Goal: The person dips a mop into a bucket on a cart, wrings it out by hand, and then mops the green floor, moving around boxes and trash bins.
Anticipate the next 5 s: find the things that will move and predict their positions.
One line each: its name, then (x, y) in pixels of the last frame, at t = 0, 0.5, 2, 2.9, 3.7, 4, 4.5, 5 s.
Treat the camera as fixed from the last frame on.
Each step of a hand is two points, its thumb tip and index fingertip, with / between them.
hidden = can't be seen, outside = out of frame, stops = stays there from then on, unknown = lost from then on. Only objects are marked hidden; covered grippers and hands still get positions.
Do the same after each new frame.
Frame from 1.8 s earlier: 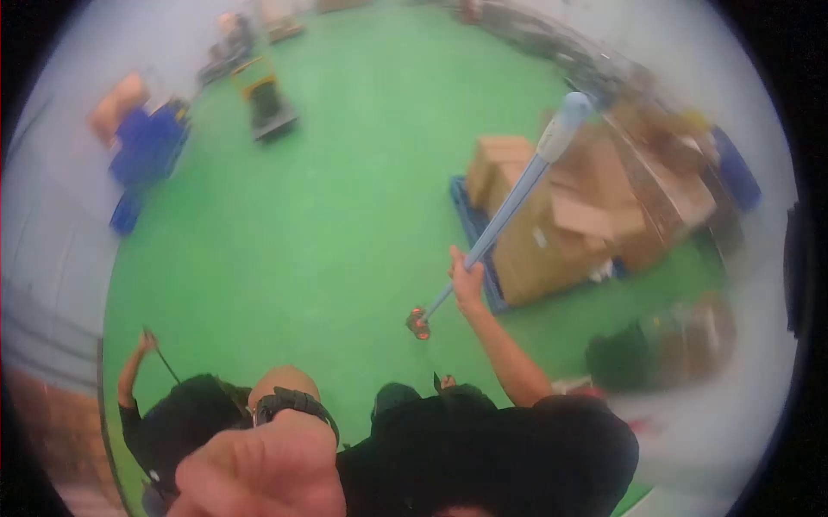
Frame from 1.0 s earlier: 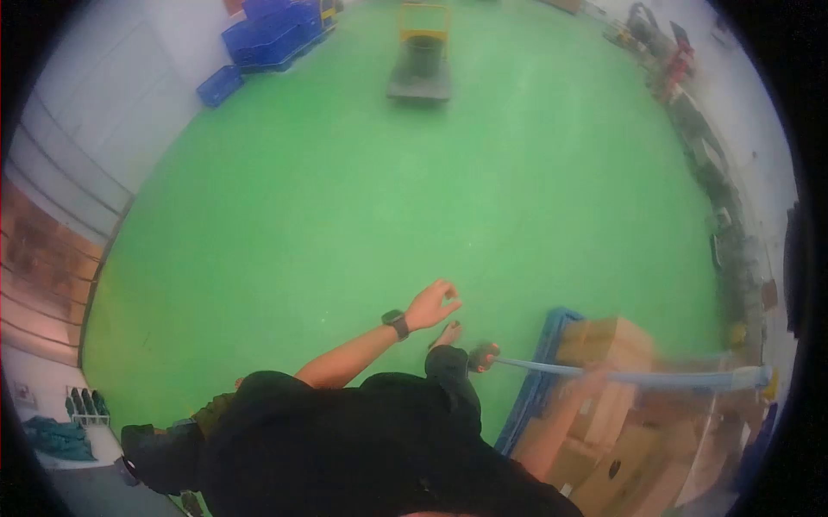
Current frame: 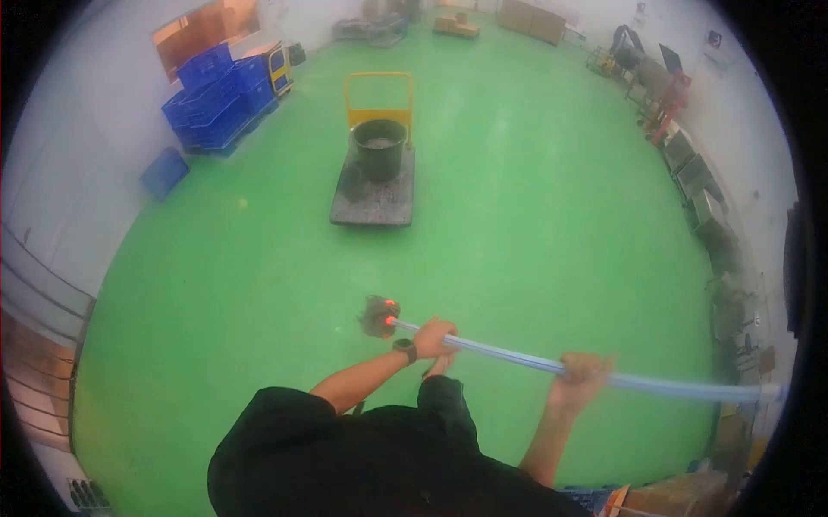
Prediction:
blue-handled mop with orange clamp: (498, 353) (615, 257) outside (553, 88) (536, 101) (521, 114) (514, 118) (521, 135)
left hand: (455, 348)/(454, 335) (570, 257)/(549, 258) unknown

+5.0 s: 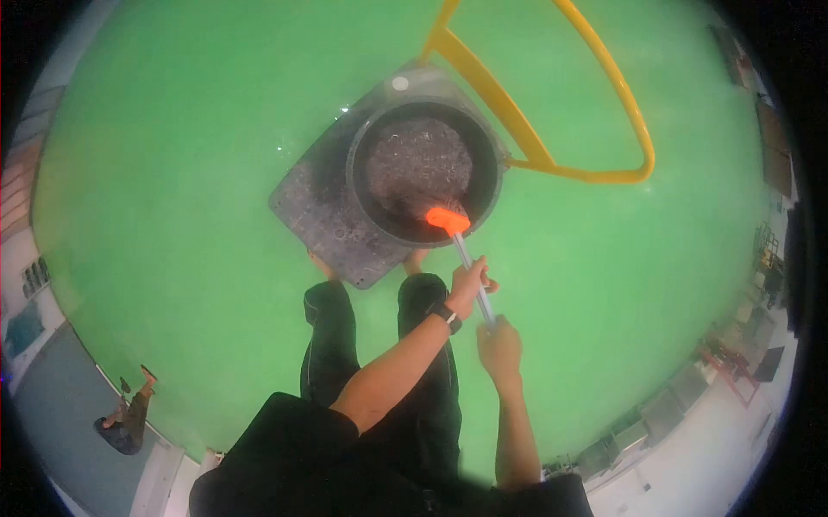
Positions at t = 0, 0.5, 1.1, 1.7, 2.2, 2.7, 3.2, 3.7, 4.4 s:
blue-handled mop with orange clamp: (486, 310) (491, 285) (493, 278) (504, 270) (495, 261) (492, 272) (500, 278) (498, 280) (512, 407)
left hand: (482, 258)/(488, 268) (421, 199)/(456, 183) (399, 169)/(417, 164) (428, 183)/(422, 180) (454, 166)/(434, 164) (447, 174)/(433, 173) (442, 175)/(424, 174) (445, 172)/(430, 170) (331, 401)/(328, 386)
right hand: (489, 329)/(496, 341) (518, 331)/(514, 361) (515, 309)/(515, 335) (515, 283)/(526, 294) (503, 277)/(510, 292) (499, 284)/(508, 296) (506, 287)/(517, 299) (513, 299)/(520, 314) (530, 419)/(540, 425)

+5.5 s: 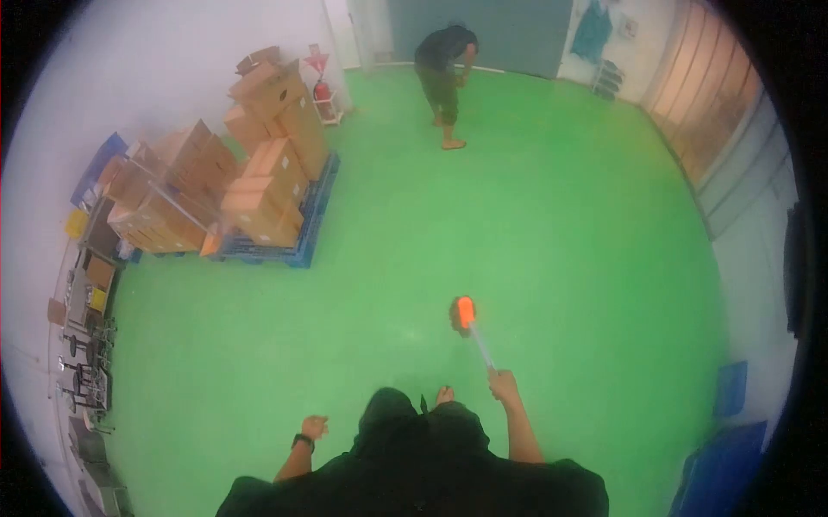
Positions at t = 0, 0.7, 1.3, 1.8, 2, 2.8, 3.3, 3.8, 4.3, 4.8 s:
blue-handled mop with orange clamp: (485, 354) (374, 172) (376, 111) (370, 75) (373, 65) (375, 75) (378, 66) (378, 70) stops
left hand: (325, 417)/(326, 421) (307, 211)/(309, 215) (311, 151)/(312, 155) (336, 79)/(337, 82) (342, 69)/(343, 71) (378, 78)/(378, 83) (380, 75)/(378, 77) (379, 72)/(379, 74) (379, 76)/(377, 78) (375, 75)/(373, 77)
right hand: (489, 365)/(492, 380) (378, 178)/(380, 187) (379, 114)/(381, 117) (372, 77)/(374, 78) (373, 66)/(375, 69) (370, 68)/(367, 70) (372, 58)/(370, 58) (372, 54)/(370, 53) (371, 70)/(369, 72) (370, 69)/(371, 71)

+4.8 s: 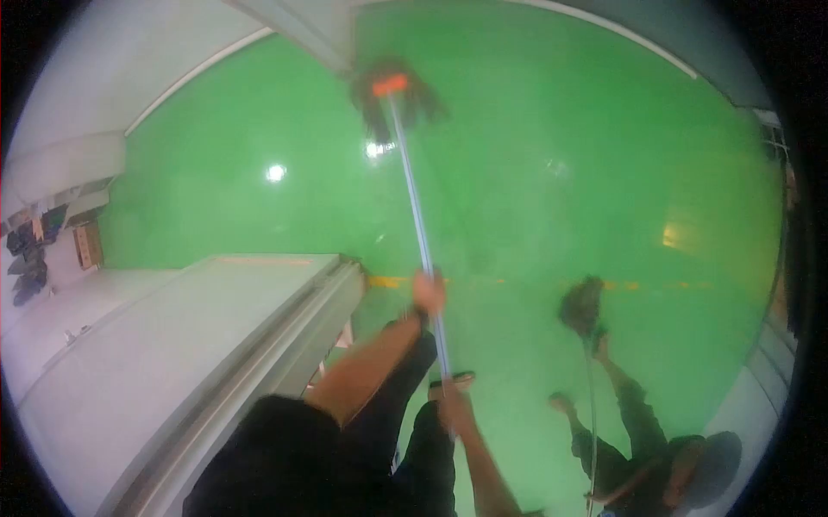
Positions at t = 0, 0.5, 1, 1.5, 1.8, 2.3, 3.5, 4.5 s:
blue-handled mop with orange clamp: (420, 233) (422, 327) (377, 132) (395, 150) (423, 202) (407, 335) (447, 404) (479, 369)
left hand: (438, 274)/(431, 279) (443, 398)/(446, 395) (392, 160)/(385, 164) (410, 178)/(402, 185) (438, 244)/(429, 244) (422, 284)/(422, 278) (474, 451)/(460, 439) (480, 434)/(468, 420)
right hand: (440, 394)/(442, 395) (447, 492)/(442, 496) (384, 267)/(389, 256) (416, 301)/(416, 295) (436, 387)/(435, 398) (438, 436)/(432, 451) outside (461, 506)/(451, 516)

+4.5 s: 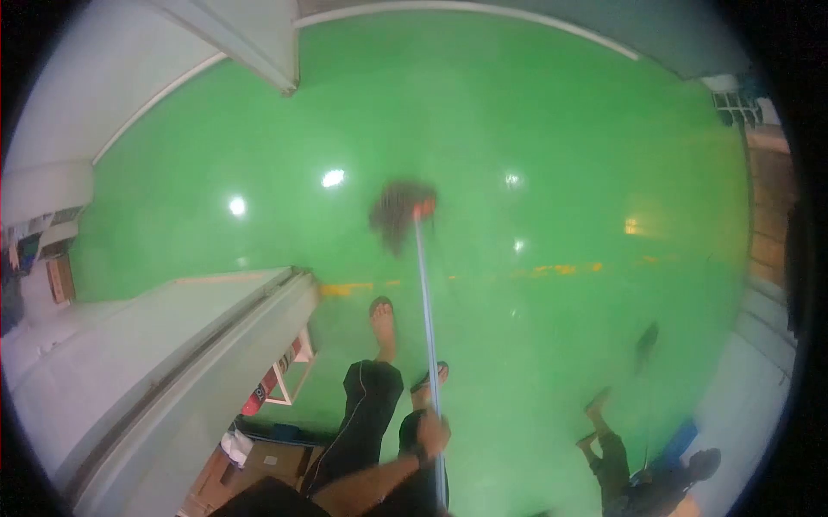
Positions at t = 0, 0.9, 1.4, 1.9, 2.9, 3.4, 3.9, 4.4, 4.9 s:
blue-handled mop with orange clamp: (431, 343) (419, 177) (400, 184) (398, 205) (474, 167) (498, 206) (513, 160) (528, 133) (507, 306)
left hand: (443, 411)/(429, 397) (437, 232)/(414, 220) (417, 258)/(400, 242) (415, 291)/(397, 274) (483, 236)/(473, 225) (497, 300)/(482, 284) (513, 208)/(499, 194) (523, 173)/(508, 156) (531, 403)/(511, 390)
right hand: (437, 490)/(428, 502) (429, 333)/(427, 346) (415, 355)/(413, 377) (415, 386)/(409, 404) (488, 314)/(485, 332) (492, 374)/(482, 404) (497, 275)/(500, 275) (523, 232)/(529, 225) (548, 455)/(540, 459)

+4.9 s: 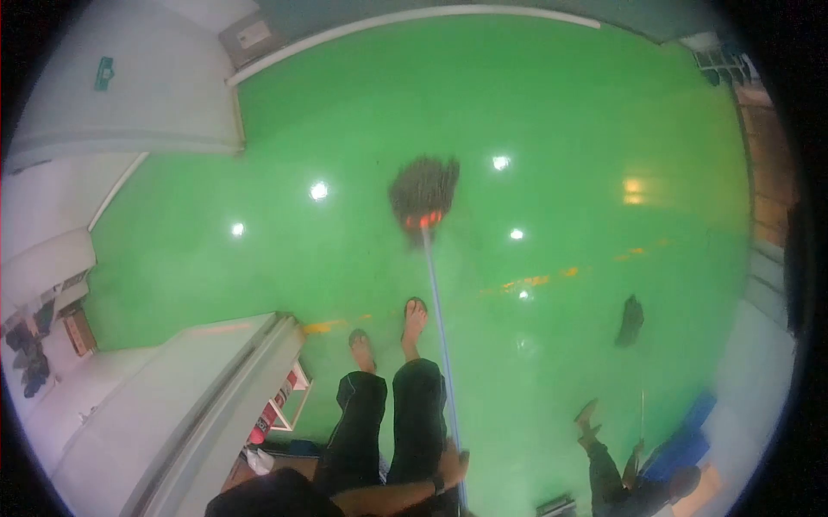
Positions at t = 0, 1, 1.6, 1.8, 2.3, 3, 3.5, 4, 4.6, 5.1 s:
blue-handled mop with orange clamp: (445, 362) (368, 260) (364, 194) (403, 197) (294, 247) (395, 396) (383, 332) (417, 425) (350, 331) (433, 373)
left hand: (466, 446)/(451, 433) (399, 325)/(390, 313) (379, 232)/(370, 225) (406, 229)/(399, 223) (321, 280)/(314, 279) (413, 456)/(403, 444) (398, 366)/(389, 360) (448, 472)/(441, 466) (381, 378)/(372, 370) (448, 419)/(436, 407)
right hand: (473, 493)/(472, 493) (408, 411)/(408, 418) (385, 308)/(386, 315) (393, 300)/(383, 316) (333, 356)/(339, 352) outside (399, 439)/(404, 428) outside (395, 434)/(399, 433) (448, 477)/(446, 482)

